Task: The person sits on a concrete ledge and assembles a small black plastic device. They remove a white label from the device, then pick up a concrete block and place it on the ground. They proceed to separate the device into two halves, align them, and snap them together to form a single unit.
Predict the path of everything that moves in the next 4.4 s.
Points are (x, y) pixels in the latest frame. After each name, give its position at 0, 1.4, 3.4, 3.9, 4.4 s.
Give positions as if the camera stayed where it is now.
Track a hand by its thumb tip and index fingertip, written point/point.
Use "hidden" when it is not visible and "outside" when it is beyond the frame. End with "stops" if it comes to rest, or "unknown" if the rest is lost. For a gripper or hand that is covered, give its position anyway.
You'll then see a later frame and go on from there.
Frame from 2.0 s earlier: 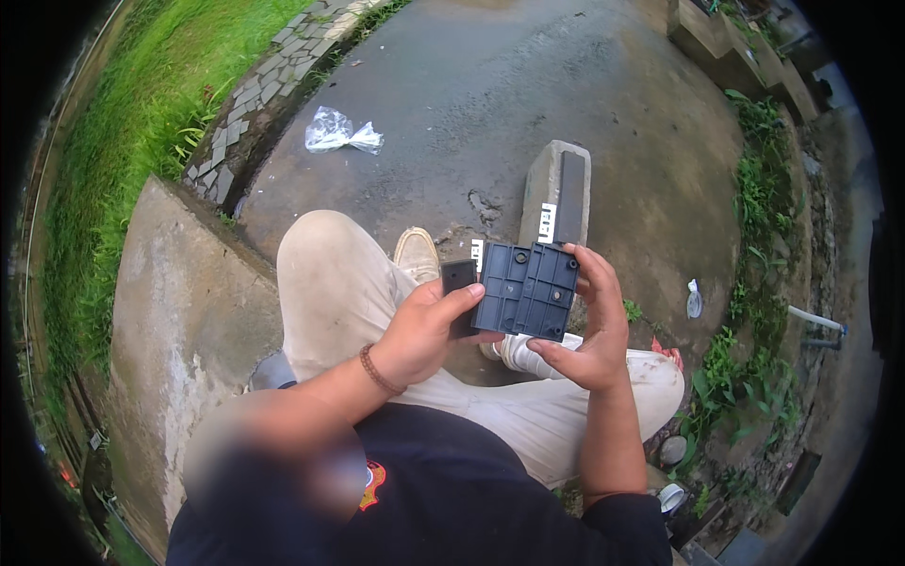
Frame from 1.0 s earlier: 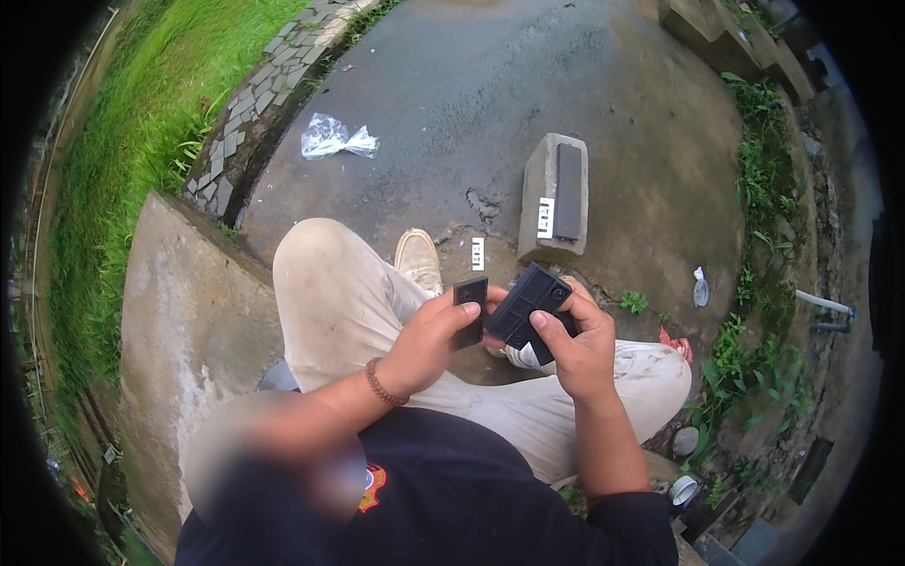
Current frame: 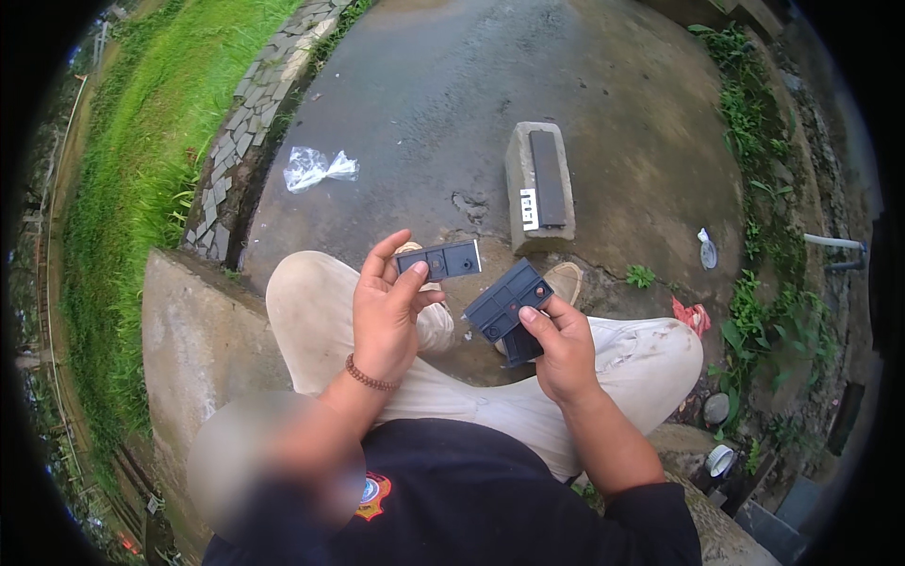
small flat black plastic plate: (440, 262) (471, 294) (483, 331) (456, 313) (464, 332)
ribbed black plastic half: (506, 299) (490, 319) (503, 338) (473, 309) (479, 324)
ribbed black plastic half: (520, 347) (514, 353) (528, 312) (510, 313) (515, 353)
left hand: (423, 265)/(413, 242) (461, 318)/(474, 303) (486, 355)/(488, 310) (479, 327)/(474, 300) (480, 346)/(481, 317)
right hand: (515, 313)/(507, 298) (505, 316)/(504, 319) (487, 351)/(512, 311) (476, 344)/(498, 303) (489, 365)/(497, 342)

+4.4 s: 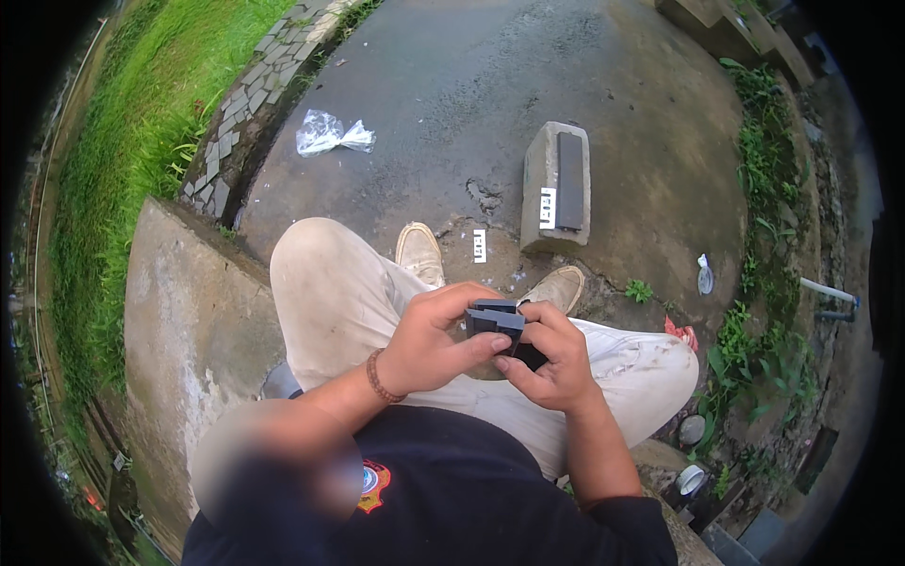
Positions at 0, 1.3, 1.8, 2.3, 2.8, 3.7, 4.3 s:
small flat black plastic plate: (484, 324) (429, 313) (446, 301) (440, 299) (455, 312) stops
ribbed black plastic half: (498, 317) (488, 332) (485, 339) (473, 309) (492, 323) (490, 328) (489, 331)
ribbed black plastic half: (527, 351) (516, 353) (518, 360) (526, 325) (517, 323) (513, 326) hidden
left hand: (499, 340)/(503, 310) (429, 294)/(448, 299) (468, 313)/(477, 302) (465, 304)/(475, 294) (484, 324)/(486, 314) (486, 333)/(483, 324) (485, 339)/(478, 329)
right hand: (499, 360)/(511, 338) (505, 336)/(513, 341) (509, 338)/(512, 340) (535, 330)/(548, 302) (519, 325)/(518, 303) (518, 325)/(509, 306) (515, 326)/(506, 308)

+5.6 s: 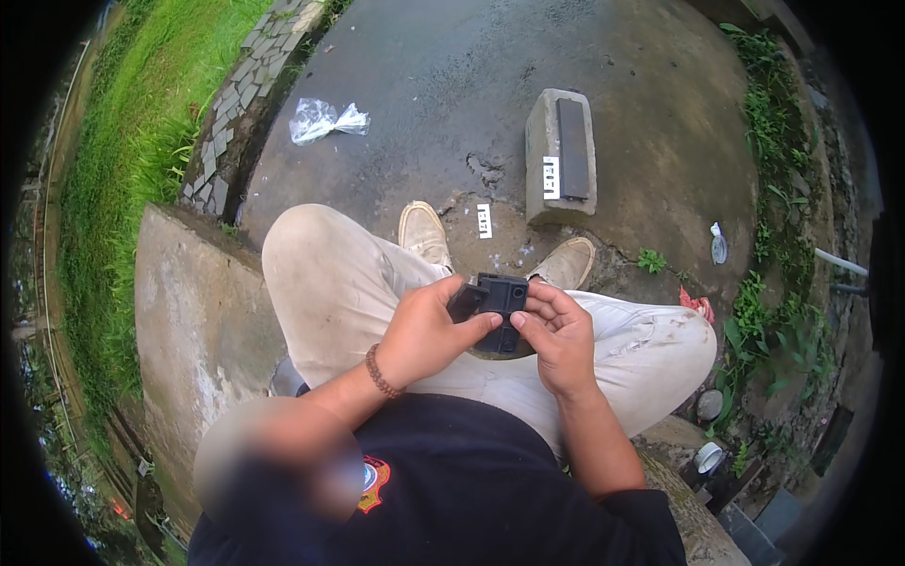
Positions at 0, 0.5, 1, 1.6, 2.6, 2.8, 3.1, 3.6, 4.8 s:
small flat black plastic plate: (465, 301) (455, 296) (447, 316) (421, 304) (446, 295) (455, 297) (455, 306) stops
ribbed black plastic half: (520, 294) (512, 307) (521, 326) (502, 307) (531, 324) (531, 322) (525, 326) (518, 321) (518, 319)
left hand: (494, 321)/(475, 307) (496, 322)/(495, 290) (483, 340)/(492, 306) (462, 321)/(468, 290) (468, 296)/(486, 295) (473, 299)/(490, 301) (482, 319)/(494, 293) (488, 353)/(501, 295) (491, 341)/(500, 289)
right hand: (513, 317)/(517, 284) (511, 328)/(515, 293) (509, 341)/(518, 306) (521, 346)/(530, 311) (497, 371)/(532, 279) (495, 361)/(535, 280) (495, 360)/(537, 280) (497, 358)/(531, 291) (509, 348)/(528, 281)

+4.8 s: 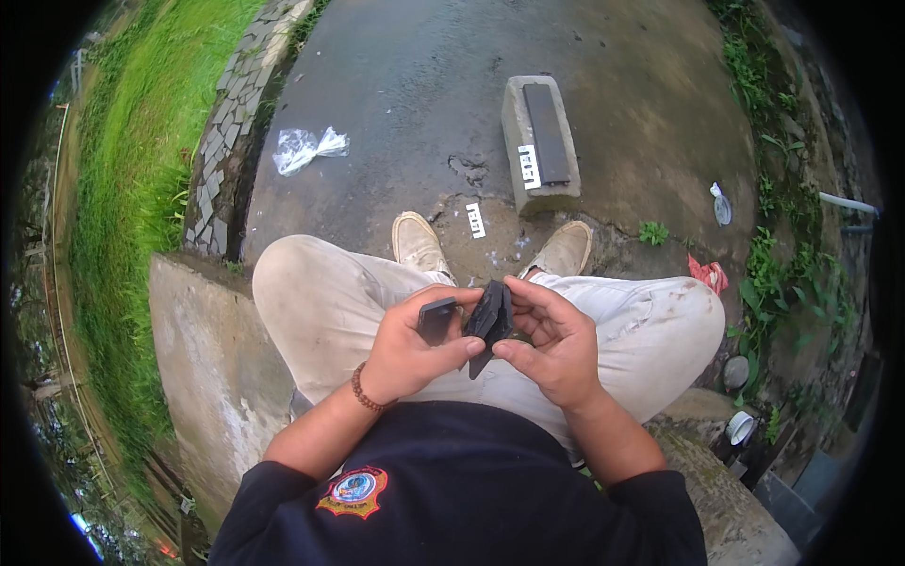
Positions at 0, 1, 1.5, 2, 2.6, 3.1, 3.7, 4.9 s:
small flat black plastic plate: (436, 320) (424, 305) (432, 303) (428, 301) (444, 313) (445, 318) (424, 321) (319, 253)
ribbed black plastic half: (484, 320) (460, 310) (467, 311) (462, 313) (481, 315) (479, 326) (467, 326) (364, 228)
ribbed black plastic half: (501, 317) (510, 336) (522, 331) (532, 338) (498, 326) (497, 319) (487, 321) (388, 212)
left hand: (476, 343)/(480, 290) (436, 297)/(474, 287) (444, 306)/(470, 289) (435, 308)/(467, 292) (479, 330)/(482, 290) (482, 347)/(476, 300) (465, 340)/(460, 310) (330, 236)/(345, 213)
right hand: (494, 348)/(506, 277) (544, 328)/(512, 272) (555, 319)/(518, 267) (570, 327)/(516, 272) (501, 331)/(509, 273) (495, 345)/(501, 281) (485, 342)/(483, 309) (557, 224)/(551, 203)

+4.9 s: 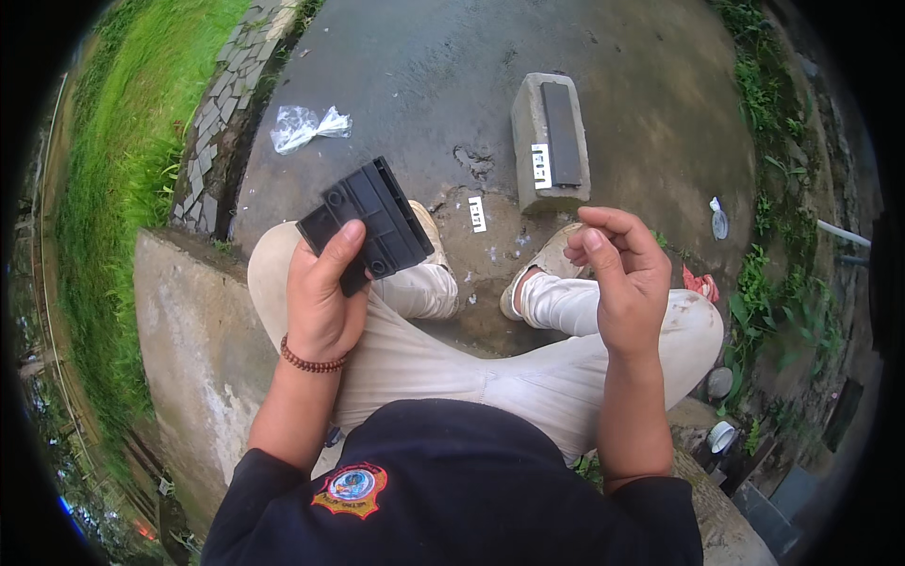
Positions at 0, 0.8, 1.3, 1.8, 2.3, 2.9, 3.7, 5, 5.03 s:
small flat black plastic plate: (328, 243) (316, 187) (334, 165) (347, 167) (395, 214) (484, 215) (485, 217) (502, 250) (501, 250)
ribbed black plastic half: (379, 219) (354, 159) (382, 144) (378, 116) (414, 154) (454, 184) (466, 221) (492, 234) (491, 235)
ribbed black plastic half: (406, 204) (379, 144) (406, 126) hidden hidden hidden hidden (483, 227) (482, 228)
left hand: (342, 226)/(357, 201) (309, 155)/(336, 146) (345, 146)/(367, 141) (341, 128)/(369, 118) (372, 166)/(385, 159) (447, 208)/(443, 196) (460, 222)/(454, 204) (489, 274)/(458, 232) (489, 275)/(458, 233)
right hand: (582, 233)/(577, 210) (445, 219)/(441, 218) (438, 218)/(436, 215) (429, 174)/(424, 146) (430, 252)/(416, 234) (503, 255)/(498, 247) (497, 245)/(500, 198) (467, 276)/(503, 235) (465, 276)/(502, 236)

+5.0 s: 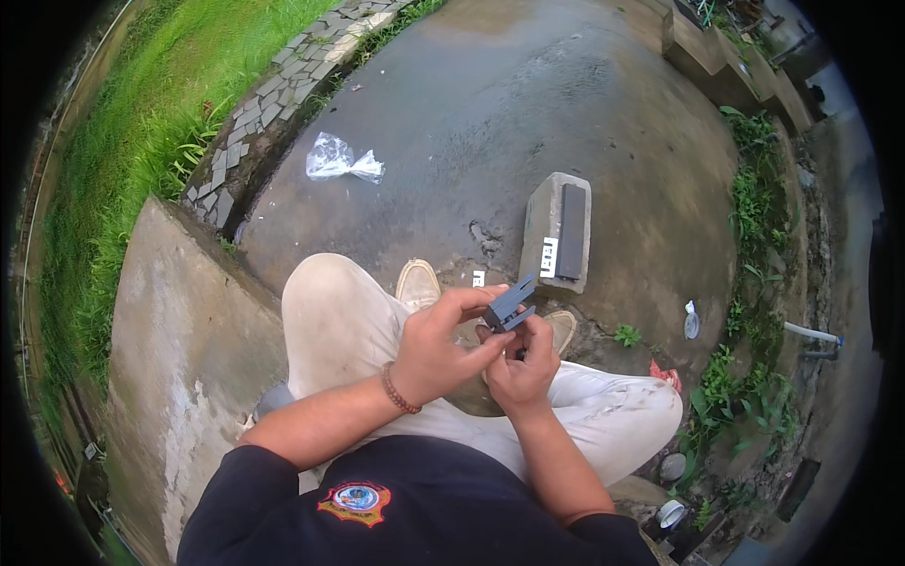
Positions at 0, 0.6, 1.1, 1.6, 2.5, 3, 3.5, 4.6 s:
small flat black plastic plate: (515, 317) (519, 319) (483, 287) (496, 296) (513, 351) (510, 370) (507, 360) (454, 209)
ribbed black plastic half: (509, 303) (514, 304) (507, 283) (511, 287) (531, 348) hidden hidden (478, 200)
ribbed black plastic half: (503, 296) (509, 293) (520, 279) (519, 282) hidden hidden hidden hidden
thin dark screw: hidden hidden hidden hidden (553, 341) (519, 346) hidden (452, 211)
left hand: (504, 335)/(489, 297) (502, 333)/(492, 297) (474, 285)/(477, 266) (470, 307)/(506, 288) (485, 338)/(507, 328) (491, 347)/(508, 336) (482, 333)/(508, 323) (457, 222)/(456, 197)
right hand: (477, 333)/(515, 306) (476, 325)/(516, 304) (482, 328)/(494, 296) (516, 316)/(503, 313) (560, 353)/(574, 336) (529, 360)/(530, 342) (532, 356)/(519, 329) (507, 311)/(510, 309)

